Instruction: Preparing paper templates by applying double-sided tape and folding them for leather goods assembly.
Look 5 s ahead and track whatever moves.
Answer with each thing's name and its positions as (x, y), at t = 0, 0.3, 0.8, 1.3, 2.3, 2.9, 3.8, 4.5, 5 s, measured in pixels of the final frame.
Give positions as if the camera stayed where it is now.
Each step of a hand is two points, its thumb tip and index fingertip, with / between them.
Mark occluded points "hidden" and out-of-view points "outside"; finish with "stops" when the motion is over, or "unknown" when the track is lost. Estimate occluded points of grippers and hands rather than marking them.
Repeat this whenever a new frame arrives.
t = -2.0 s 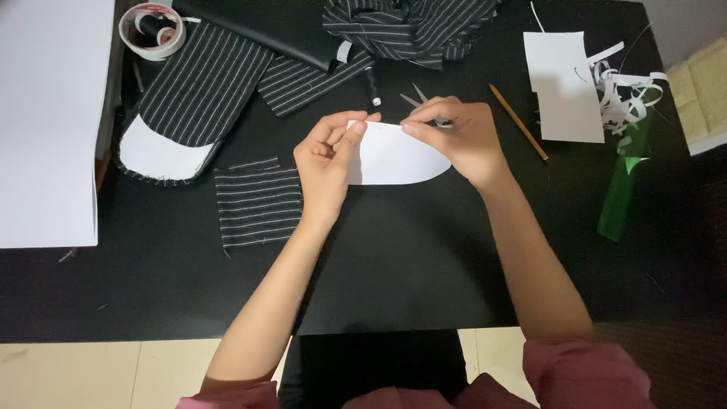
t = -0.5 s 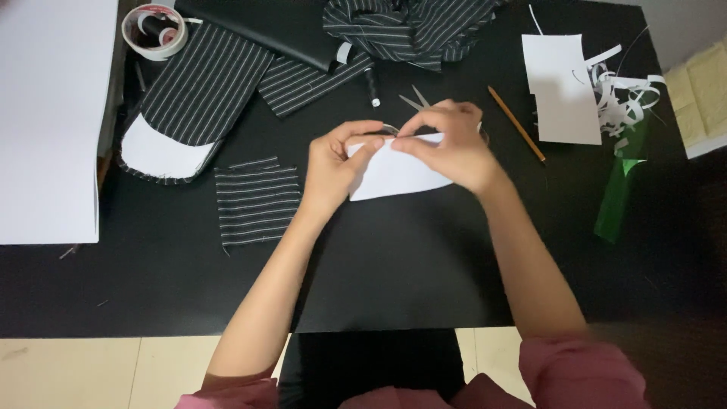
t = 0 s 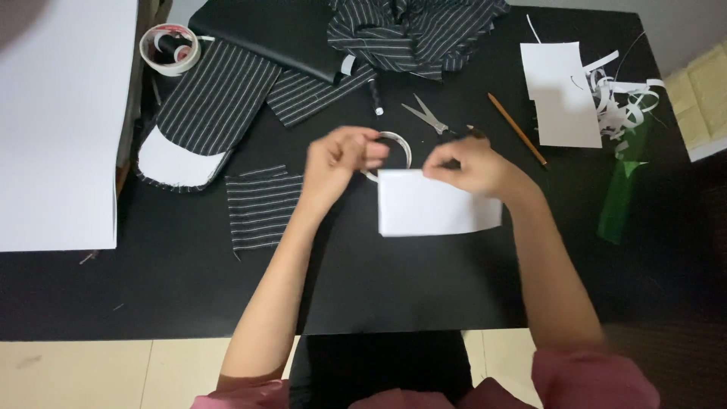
white rectangular paper template: (438, 203) (449, 225) (452, 213) stops
thin roll of double-sided tape: (386, 156) (386, 156) (392, 158) (433, 149) (411, 140) (405, 156) (406, 152) (394, 139) (378, 134)
orange and black scissors: (442, 127) (442, 127) (442, 127) (442, 127) (475, 139) (445, 127) (420, 132) (407, 133) (413, 141)
white strip of double-sided tape: hidden hidden hidden (392, 157) (372, 148) (361, 159) (362, 160) (342, 117) (361, 124)
left hand: (358, 138)/(376, 134) (346, 156)/(362, 152) (365, 178)/(361, 172) (374, 166)/(374, 164) (365, 153)/(365, 156) (349, 156)/(348, 158) (349, 158)/(348, 161) (316, 140)/(320, 135) (362, 143)/(305, 101)
right hand: (426, 180)/(427, 172) (425, 199)/(427, 196) (412, 172)/(403, 163) (422, 155)/(434, 143) (476, 157)/(491, 144) (458, 125)/(444, 84) (427, 88)/(433, 97) (401, 144)/(419, 102) (404, 158)/(423, 144)

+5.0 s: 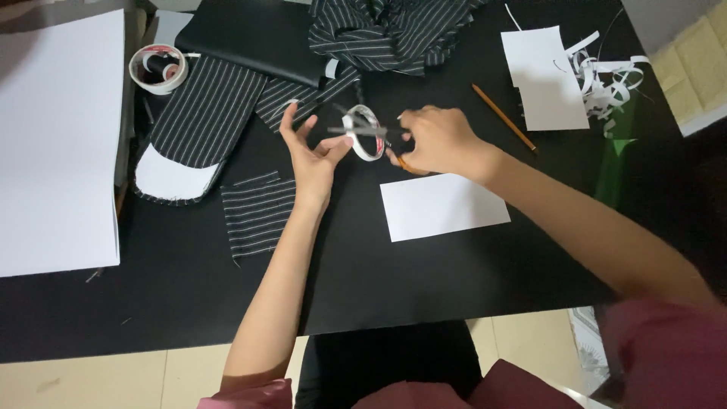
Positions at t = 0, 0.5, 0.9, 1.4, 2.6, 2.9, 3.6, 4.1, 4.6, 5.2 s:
orange and black scissors: (384, 134) (425, 108) (441, 120) (410, 142) (382, 175) stops
white strip of double-sided tape: (346, 125) (336, 90) (417, 120) (387, 144) (340, 117) stops
left hand: (349, 143)/(291, 107) (338, 137)/(342, 116) (375, 157)/(394, 142) (384, 160)/(383, 154) (341, 126)/(345, 129) (337, 125)/(340, 127) (336, 125)/(341, 126) (335, 125)/(340, 124) (336, 125)/(341, 125) (320, 123)/(345, 125)
right hand: (392, 154)/(410, 139) (392, 119)/(400, 128) (402, 134)/(411, 149) (383, 162)/(391, 162) (370, 192)/(382, 201) (370, 193)/(382, 204) (372, 195)/(383, 205) (369, 196)/(387, 207) stops

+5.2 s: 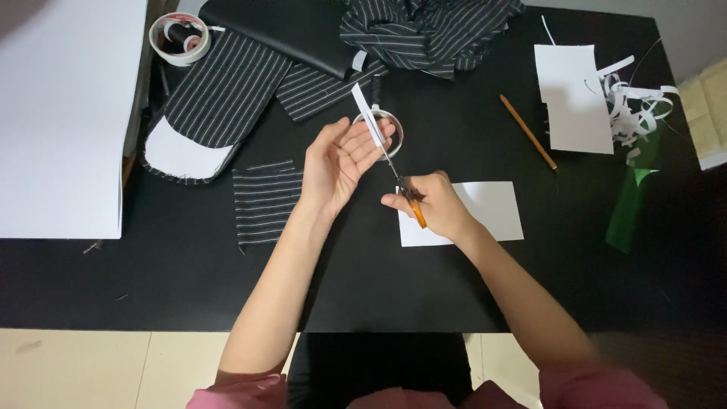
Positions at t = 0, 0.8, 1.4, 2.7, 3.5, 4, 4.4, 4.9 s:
orange and black scissors: (400, 182) (396, 185) (435, 153) (467, 136) (409, 176) stops
white strip of double-sided tape: (367, 114) (360, 123) (386, 172) (379, 121) (359, 108) stops
left hand: (347, 118)/(373, 122) (352, 120)/(351, 115) (373, 142)/(376, 174) (393, 141)/(391, 140) (367, 128)/(373, 128) stops
right hand: (384, 196)/(406, 212) (379, 203)/(407, 223) (404, 173)/(404, 161) (430, 148)/(415, 146) (398, 200)/(417, 212) (397, 197)/(421, 212) (396, 197)/(421, 212) (400, 205)/(418, 213)

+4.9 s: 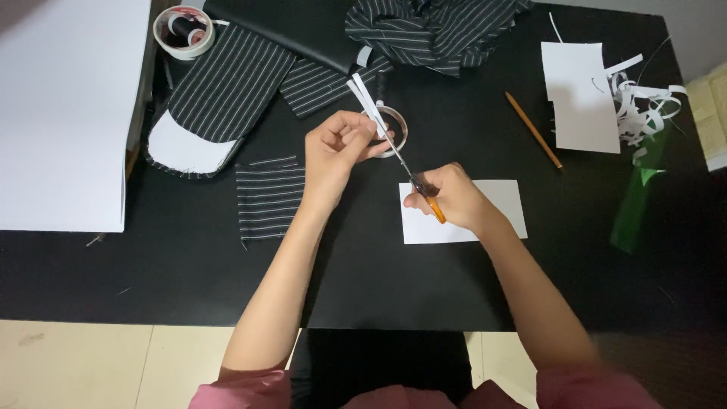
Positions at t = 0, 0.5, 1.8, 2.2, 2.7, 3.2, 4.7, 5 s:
white rectangular paper template: (462, 211) (462, 211) (462, 211) (467, 211) (454, 205) (447, 201) (417, 181) (419, 189)
orange and black scissors: (412, 177) (421, 156) (501, 115) stops
white strip of double-sided tape: (366, 107) (366, 106) (429, 149) (590, 84) (438, 116) (428, 114) (472, 140) (434, 155)
narrow white strip of double-sided tape: (367, 98) (378, 81) (467, 73) stops
left hand: (376, 126)/(380, 124) (375, 121)/(381, 120) (405, 174)/(442, 140) (437, 213)/(436, 176) (423, 205)/(425, 180) (423, 194)/(417, 178) (409, 169)/(408, 157) (415, 174)/(417, 160)
right hand: (404, 203)/(422, 212) (407, 177)/(428, 182) (444, 137)/(450, 136) (564, 99)/(588, 81) (451, 195)/(451, 130) (455, 170)/(445, 128) (479, 136)/(474, 140) (455, 153)/(456, 157)

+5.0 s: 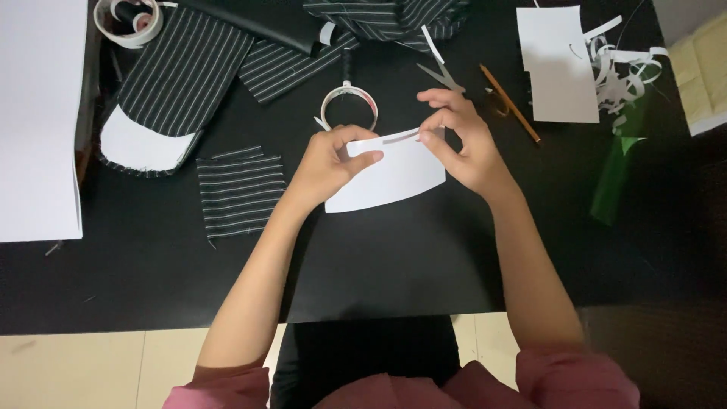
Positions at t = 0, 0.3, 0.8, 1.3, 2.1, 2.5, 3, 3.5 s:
left hand: (382, 157)/(384, 142) (383, 156)/(383, 141) (381, 149)/(381, 142) (381, 147)/(382, 143) (379, 149)/(383, 149) (378, 149)/(385, 150) (384, 151)/(391, 155) (372, 143)/(374, 146)
right hand: (422, 132)/(424, 136) (421, 129)/(424, 139) (419, 128)/(420, 139) (420, 128)/(420, 140) (407, 133)/(419, 138) (407, 132)/(417, 138) (406, 132)/(419, 135) (439, 110)/(449, 99)

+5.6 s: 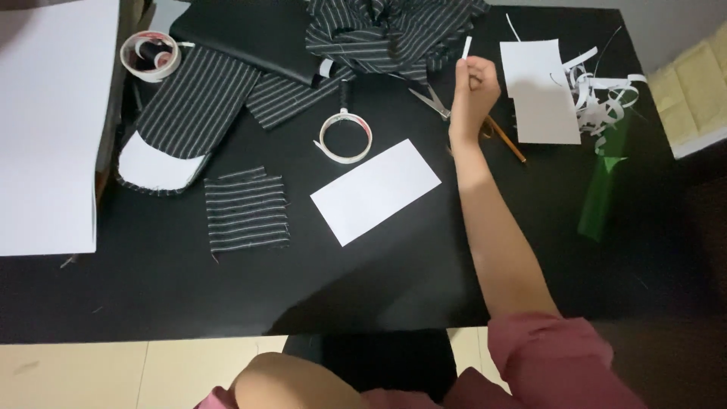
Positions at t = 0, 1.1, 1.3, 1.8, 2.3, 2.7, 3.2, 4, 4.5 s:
white rectangular paper template: (376, 192) (380, 189) (380, 187) (390, 202) (373, 200) (367, 214) (387, 206) (393, 213) (389, 213)
narrow white strip of double-sided tape: (467, 49) (488, 91) (492, 99) (496, 87) (447, 120) (405, 170) (407, 142) (400, 152) (398, 151)
left hand: outside (398, 200)/(386, 138) (399, 202)/(392, 139) (404, 204)/(402, 142) (387, 172)/(396, 176) (388, 185)/(404, 175) (389, 170)/(396, 138) (395, 153)/(397, 142) (396, 150)/(396, 140)
right hand: (462, 60)/(461, 63) (488, 103)/(502, 88) (489, 104)/(491, 94) (485, 101)/(488, 89) (448, 126)/(448, 127) (411, 172)/(415, 174) (415, 145)/(418, 144) (405, 154)/(409, 152) (403, 154)/(406, 154)

